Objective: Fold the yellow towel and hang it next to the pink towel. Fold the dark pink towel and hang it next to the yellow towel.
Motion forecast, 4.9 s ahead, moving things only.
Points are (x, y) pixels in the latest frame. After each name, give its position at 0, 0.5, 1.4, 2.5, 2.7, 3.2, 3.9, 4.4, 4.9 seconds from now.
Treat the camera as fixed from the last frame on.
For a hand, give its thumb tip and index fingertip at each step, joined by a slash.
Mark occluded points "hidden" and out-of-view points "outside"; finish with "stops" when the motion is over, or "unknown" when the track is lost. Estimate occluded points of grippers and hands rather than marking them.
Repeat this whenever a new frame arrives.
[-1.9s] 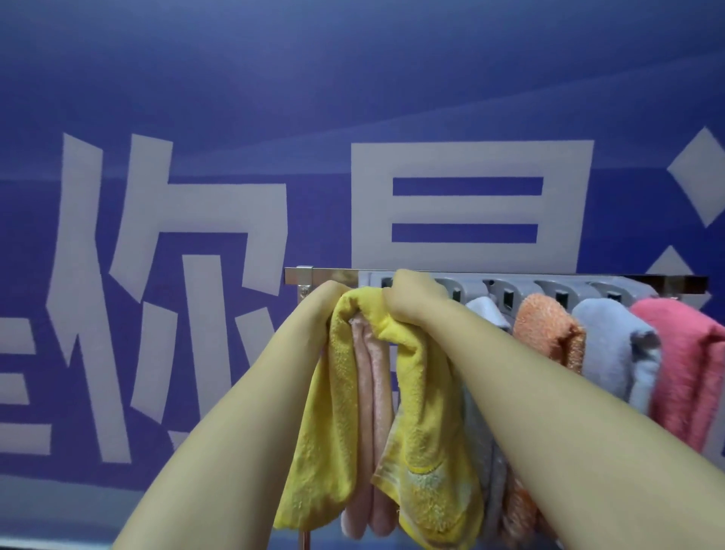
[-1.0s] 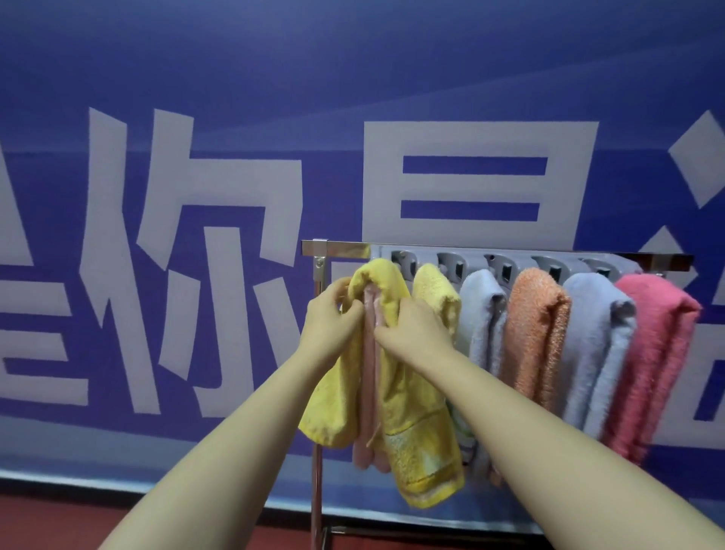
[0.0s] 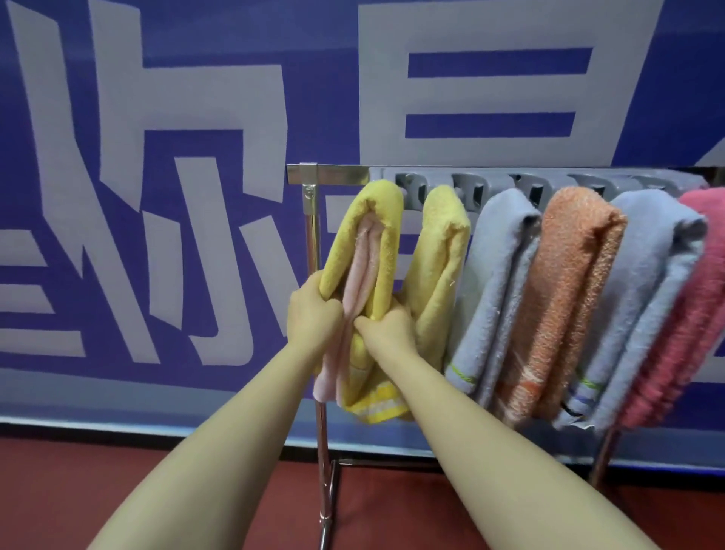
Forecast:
bright yellow towel: (368, 284) (378, 278) (381, 291) (403, 401) stops
left hand: (330, 304)/(344, 293) (325, 311)/(336, 304) (350, 378)/(363, 371) outside outside outside outside outside outside
right hand: (356, 320)/(364, 300) (387, 342)/(395, 324) (396, 400)/(400, 380) outside outside outside outside outside outside

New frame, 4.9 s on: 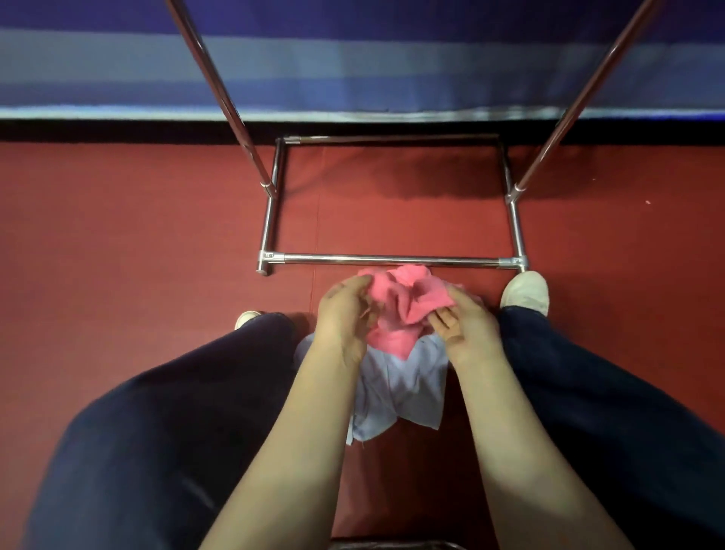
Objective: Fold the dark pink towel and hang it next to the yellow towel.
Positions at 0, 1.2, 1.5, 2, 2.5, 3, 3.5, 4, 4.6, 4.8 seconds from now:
dark pink towel: (402, 306) outside outside outside outside outside (401, 523) outside outside outside

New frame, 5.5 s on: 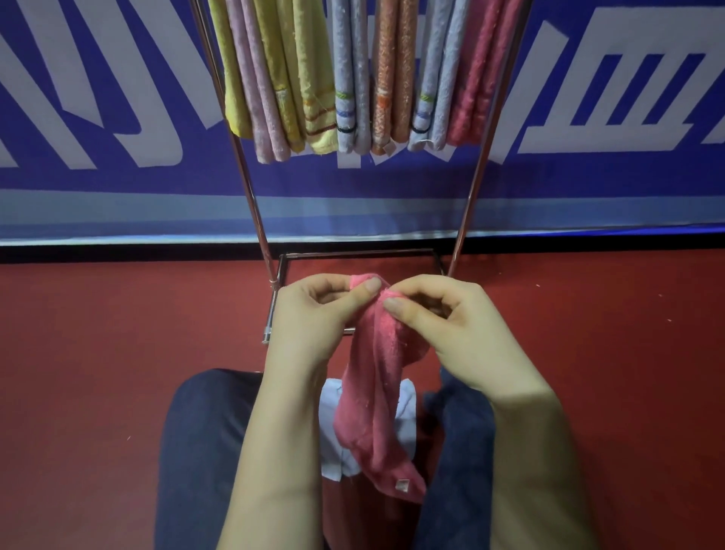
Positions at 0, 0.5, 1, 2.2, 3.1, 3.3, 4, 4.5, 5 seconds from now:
dark pink towel: (376, 374) (391, 376) (393, 374) (351, 343) (387, 279) (402, 201) (381, 268) (395, 296) (374, 306)
left hand: (378, 286)/(373, 284) (385, 289)/(403, 280) (404, 296)/(401, 284) (296, 256)/(308, 250) (281, 108)/(297, 112) outside (263, 40)/(285, 64) (270, 96)/(288, 117) (276, 119)/(290, 137)
right hand: (384, 298)/(378, 303) (401, 287)/(405, 290) (413, 282)/(429, 299) (409, 325)/(407, 296) (472, 150)/(483, 115) (529, 52)/(551, 8) (504, 81)/(512, 71) (490, 118)/(488, 124) (452, 143)/(447, 155)

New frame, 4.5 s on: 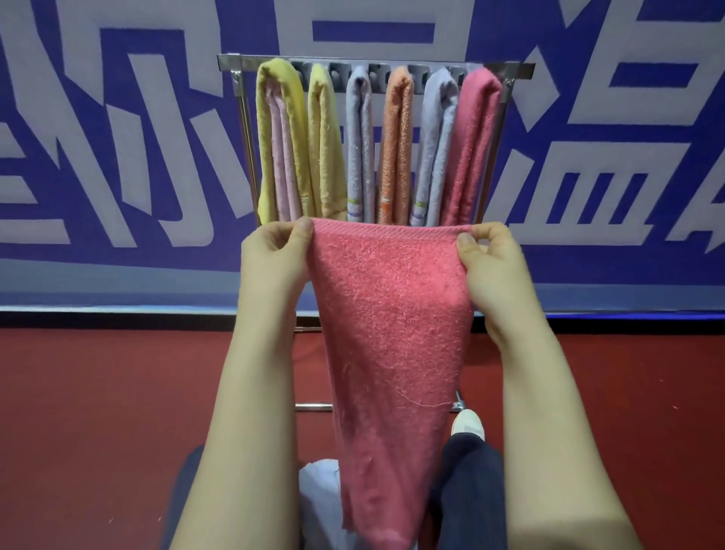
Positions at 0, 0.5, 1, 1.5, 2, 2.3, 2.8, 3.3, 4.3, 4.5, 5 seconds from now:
dark pink towel: (391, 363) (374, 371) (372, 392) (379, 384) (368, 378) (359, 380) (371, 377) (375, 363) (407, 339) (412, 336) (370, 373)
left hand: (306, 217)/(317, 231) (308, 231)/(316, 242) (372, 234)/(378, 232) (395, 246)/(389, 230) (386, 262)/(380, 237) (367, 254)/(377, 235) (359, 254)/(367, 232) (343, 252)/(351, 237) (384, 340)/(385, 333) (389, 338)/(393, 338) (370, 295)/(377, 303)
right hand: (459, 233)/(456, 238) (432, 250)/(429, 257) (382, 245)/(383, 247) (443, 211)/(382, 240) (442, 219)/(375, 251) (390, 262)/(396, 252) (385, 262)/(383, 244) (369, 274)/(371, 258) (418, 187)/(421, 184) (443, 195)/(445, 199) (426, 293)/(420, 329)

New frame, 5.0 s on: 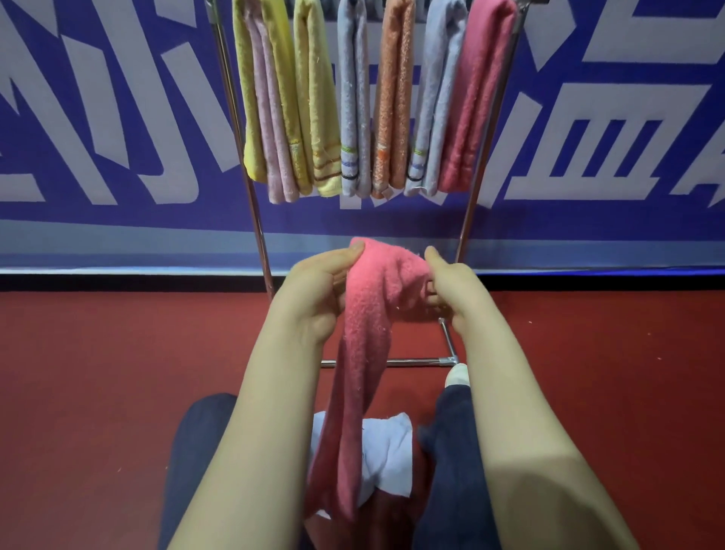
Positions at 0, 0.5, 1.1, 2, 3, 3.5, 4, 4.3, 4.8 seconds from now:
dark pink towel: (368, 329) (374, 348) (369, 340) (391, 331) (359, 345) (350, 368) (379, 353) (383, 312) (358, 186)
left hand: (368, 247)/(375, 256) (354, 255)/(357, 263) (327, 249)/(335, 253) (382, 274)/(384, 271) (349, 275)/(339, 261) (360, 295)/(361, 278) (372, 268)/(389, 285) (379, 230)/(394, 240) (337, 104)/(358, 120)
right hand: (426, 247)/(420, 283) (402, 276)/(369, 316) (399, 265)/(399, 272) (434, 244)/(422, 235) (397, 292)/(395, 280) (375, 307)/(360, 301) (388, 270)/(385, 276) (401, 217)/(388, 220) (383, 84)/(369, 91)

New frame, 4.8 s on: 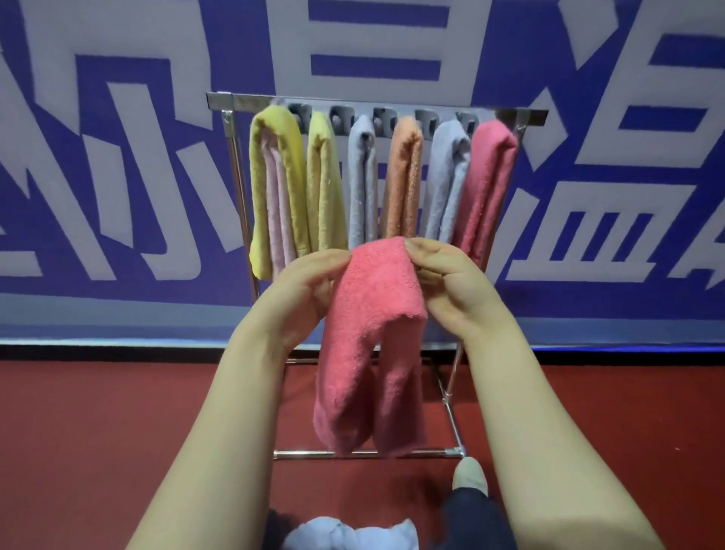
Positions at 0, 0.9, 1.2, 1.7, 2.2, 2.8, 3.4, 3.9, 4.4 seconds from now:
dark pink towel: (372, 340) (318, 186) (319, 189) (314, 197) (315, 208) (308, 207) (317, 214) (316, 204) (323, 203)
left hand: (352, 257)/(371, 264) (300, 85)/(312, 91) (301, 84)/(304, 92) (295, 92)/(292, 99) (296, 105)/(295, 107) (308, 136)/(308, 119) (310, 137)/(308, 124) (295, 140)/(308, 117) (316, 191)/(315, 162)
right hand: (399, 246)/(385, 248) (332, 97)/(327, 105) (324, 93)/(318, 100) (337, 107)/(328, 112) (339, 110)/(340, 112) (325, 147)/(313, 125) (347, 138)/(340, 118) (351, 150)/(338, 122) (334, 195)/(336, 159)

